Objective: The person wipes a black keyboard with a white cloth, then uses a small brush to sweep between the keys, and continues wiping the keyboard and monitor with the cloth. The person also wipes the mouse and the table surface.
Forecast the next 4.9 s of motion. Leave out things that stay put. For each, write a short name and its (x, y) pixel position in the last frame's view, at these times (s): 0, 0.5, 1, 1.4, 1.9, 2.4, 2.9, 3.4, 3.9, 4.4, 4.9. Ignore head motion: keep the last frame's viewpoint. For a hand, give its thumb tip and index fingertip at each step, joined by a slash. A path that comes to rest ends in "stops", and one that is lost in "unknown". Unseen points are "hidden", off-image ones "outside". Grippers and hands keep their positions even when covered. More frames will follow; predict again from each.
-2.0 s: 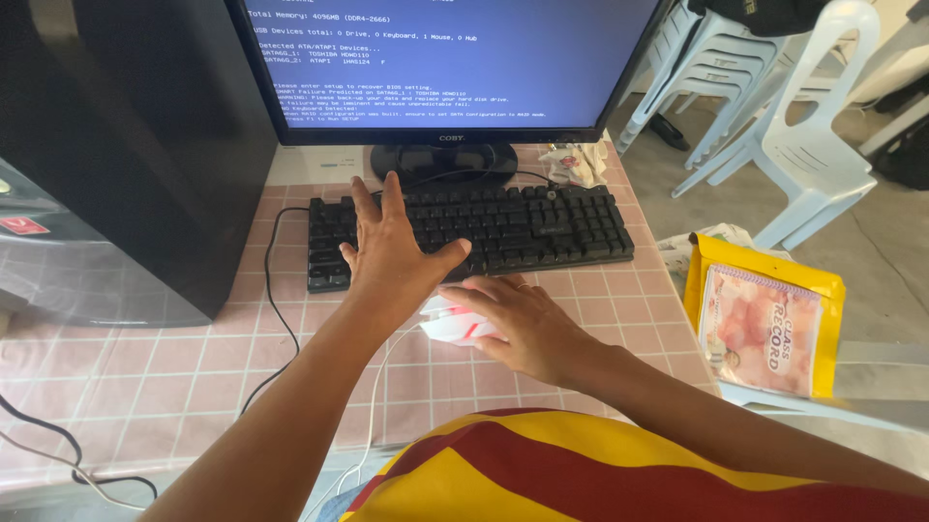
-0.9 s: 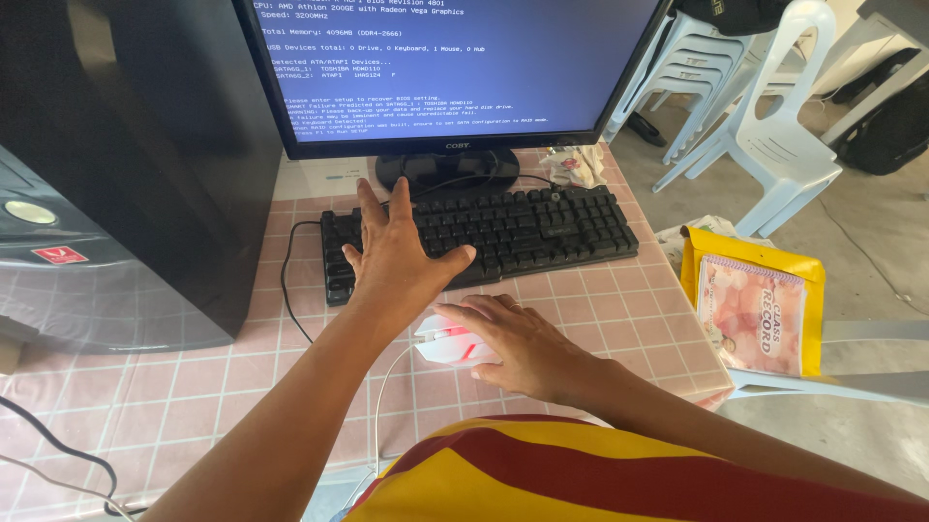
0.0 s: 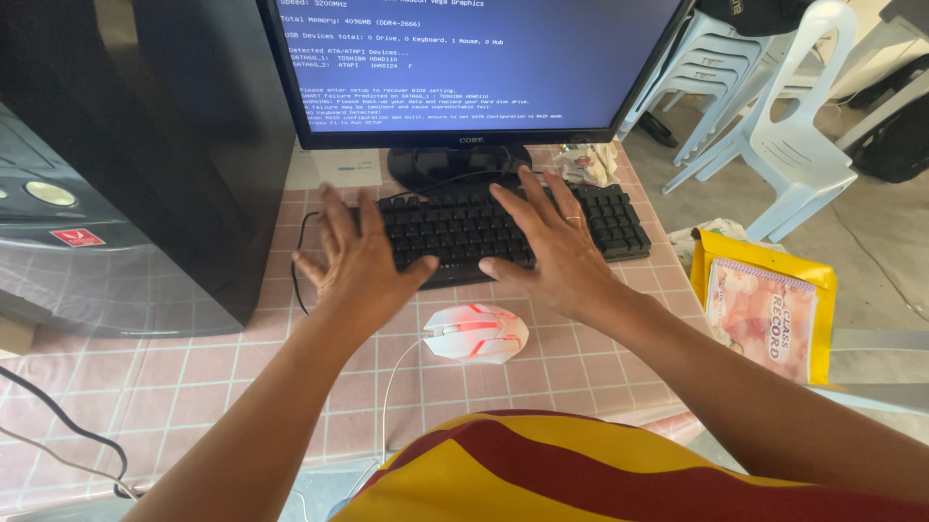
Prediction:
white printed wiping cloth: (581, 164) (581, 164) (581, 164) (581, 164) (581, 164) (581, 164) (581, 164) (581, 164) (578, 164) (538, 142) (518, 188)
left hand: (435, 265)/(359, 192) (347, 302)/(299, 249) (340, 296)/(293, 226) (370, 309)/(311, 220) (349, 339)/(260, 257) (528, 252)/(484, 178) (539, 258)/(515, 197) (540, 252)/(508, 188) (488, 270)/(454, 212) (480, 246)/(417, 188) (494, 186)/(498, 202)
right hand: (484, 270)/(496, 188) (478, 278)/(493, 206) (479, 285)/(494, 217) (469, 288)/(483, 217) (471, 266)/(488, 204) (530, 161)/(494, 182) (591, 134)/(519, 166) (602, 144)/(548, 177) (588, 188)/(588, 191) (573, 122)/(566, 121) (565, 145)/(541, 158)

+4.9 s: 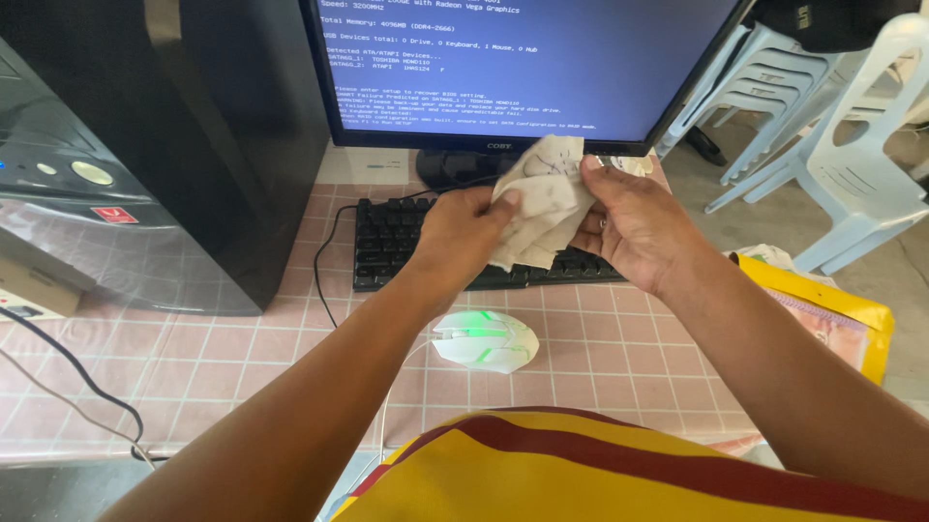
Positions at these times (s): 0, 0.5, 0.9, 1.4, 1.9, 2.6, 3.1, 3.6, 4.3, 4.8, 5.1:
white printed wiping cloth: (541, 202) (572, 211) (607, 255) (605, 269) (613, 251) (611, 241) (529, 242) (536, 242) (516, 259) (465, 266) (461, 264)
left hand: (515, 198)/(519, 214) (530, 160)/(556, 179) (571, 202)/(528, 195) (581, 211)/(559, 204) (556, 261)/(547, 246) (454, 297)/(415, 250) (452, 306)/(420, 260) (450, 304)/(412, 250) (418, 313)/(367, 262) (410, 323)/(353, 271) (400, 328)/(340, 273)
right hand: (592, 162)/(567, 173) (616, 178)/(565, 189) (621, 220)/(599, 223) (611, 258)/(603, 253) (618, 231)/(610, 230) (587, 268)/(594, 237) (527, 275)/(519, 249) (527, 277)/(524, 247) (524, 293)/(507, 260) (474, 302)/(457, 269) (473, 300)/(458, 288)

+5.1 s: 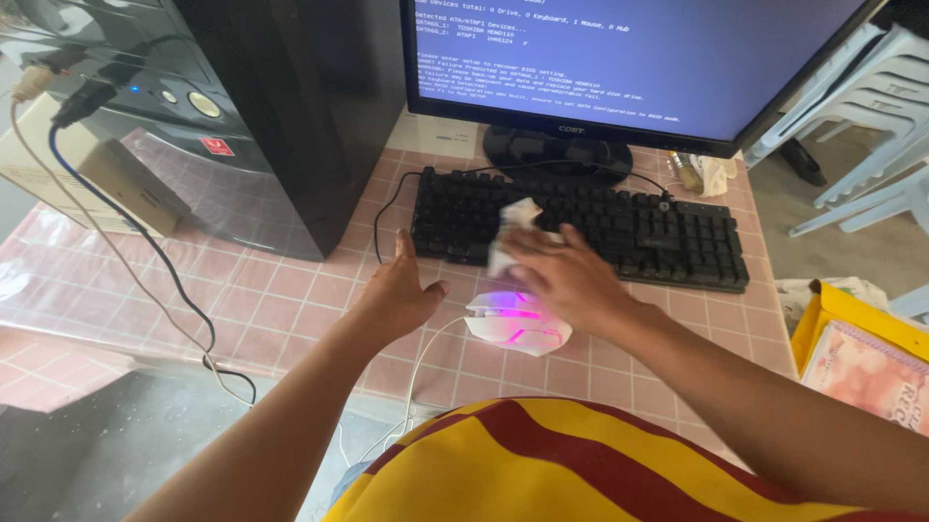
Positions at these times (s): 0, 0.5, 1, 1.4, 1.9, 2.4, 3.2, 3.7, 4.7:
white printed wiping cloth: (512, 233) (427, 204) (424, 193) (579, 203) (533, 213) (636, 207) (553, 237) (570, 233) (579, 243)
crumpled off-white rag: (716, 174) (716, 174) (716, 174) (716, 174) (716, 174) (716, 174) (716, 174) (755, 152) (742, 164)
left hand: (442, 291)/(393, 232) (446, 304)/(392, 236) (445, 307)/(393, 239) (444, 310)/(398, 241) (446, 309)/(398, 237) (452, 307)/(404, 236) (553, 185)/(549, 212) (562, 217)/(563, 226) (576, 216)/(588, 211)
right hand: (517, 275)/(503, 262) (438, 237)/(424, 204) (427, 210)/(411, 172) (628, 222)/(586, 198) (538, 225)/(548, 189) (646, 227)/(646, 202) (639, 188)/(618, 186) (696, 182)/(701, 178) (745, 162)/(746, 161)

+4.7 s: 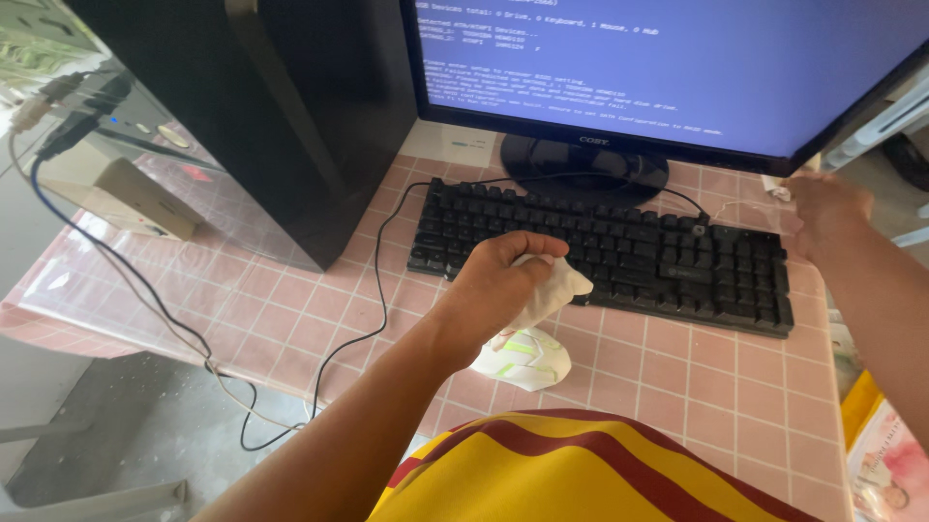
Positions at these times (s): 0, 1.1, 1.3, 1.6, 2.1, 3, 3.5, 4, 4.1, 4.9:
white printed wiping cloth: (552, 290) (611, 348) (665, 358) (659, 381) (517, 359) (419, 342) (390, 310) (381, 303) stops
small yellow and black brush: hidden (754, 280) (809, 306) (806, 329) (660, 232) (449, 200) (467, 220) (575, 232) (474, 227) (469, 241)
left hand: (546, 263)/(566, 252) (642, 323)/(633, 324) (651, 323)/(672, 312) (660, 337)/(662, 319) (502, 324)/(511, 304) (416, 315)/(425, 296) (411, 364)/(392, 319) (400, 382)/(384, 322) stops
right hand: (788, 180)/(790, 180) (799, 262)/(771, 277) (867, 300)/(834, 311) (869, 310)/(844, 318) (659, 204)/(671, 205) (467, 194)/(467, 194) (468, 203)/(474, 206) (561, 207)/(579, 207) (474, 209)/(486, 210) (472, 225)/(476, 229)

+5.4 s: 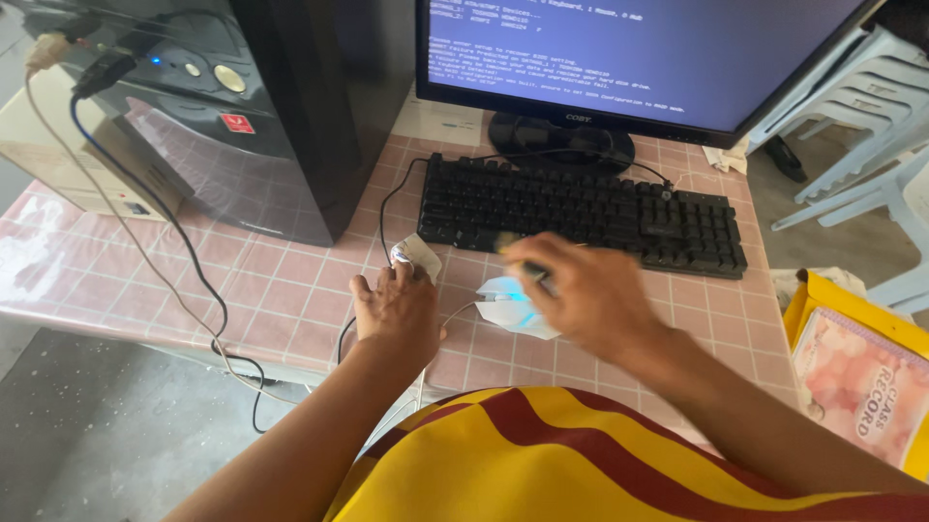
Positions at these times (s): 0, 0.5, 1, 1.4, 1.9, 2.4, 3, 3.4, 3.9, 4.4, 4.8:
white printed wiping cloth: (415, 258) (417, 256) (423, 245) (433, 248) (436, 249) (439, 249) (629, 238) (652, 297) (666, 286) (667, 260) (647, 247)
small yellow and black brush: (523, 261) (526, 259) (645, 276) (696, 276) (662, 285) (726, 285) (767, 273) (721, 247) (732, 219) (803, 172) (776, 166)
left hand: (440, 335)/(416, 275) (440, 334)/(414, 275) (450, 330)/(425, 255) (469, 350)/(438, 266) (470, 352)/(441, 272) (473, 350)/(444, 273) (621, 315)/(616, 266) (647, 374)/(646, 319) (660, 349)/(659, 300) (661, 300)/(659, 268) (649, 280)/(642, 250)
right hand: (503, 272)/(499, 265) (534, 282)/(522, 269) (641, 302)/(630, 276) (687, 306)/(679, 282) (692, 322)/(676, 303) (735, 323)/(731, 292) (785, 300)/(787, 279) (742, 266)/(738, 253) (749, 233)/(743, 225) (798, 149)/(812, 177) (783, 138)/(787, 163)

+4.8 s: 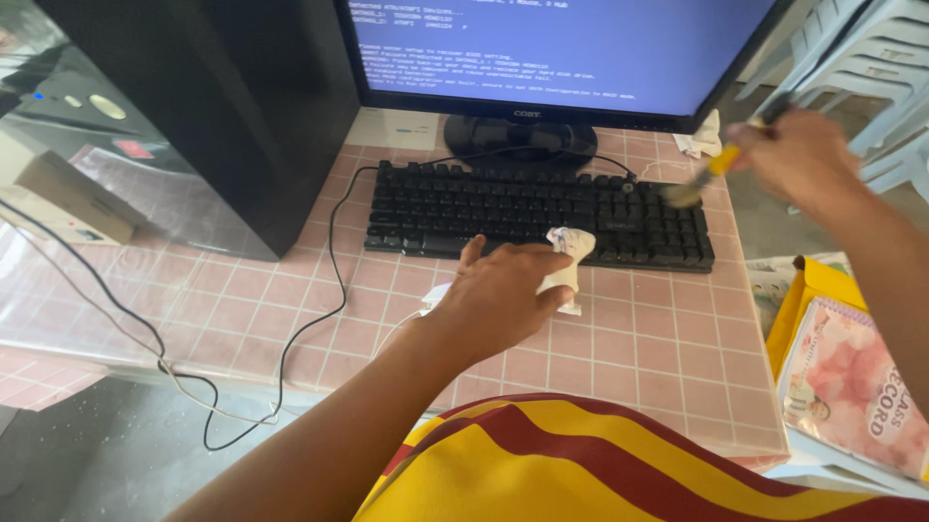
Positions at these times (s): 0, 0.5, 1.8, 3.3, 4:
white printed wiping cloth: (566, 258) (410, 254) (405, 282) (366, 253) (361, 251)
small yellow and black brush: (724, 158) (446, 147) (494, 188) (377, 189) (378, 198)
left hand: (566, 294)/(566, 261) (415, 267)/(405, 254) (378, 300)/(377, 283) (398, 314)/(398, 292) (400, 314)/(398, 294)
right hand: (726, 128)/(737, 153) (440, 128)/(449, 138) (484, 181)/(511, 185) (374, 167)/(385, 172) (389, 188)/(397, 191)

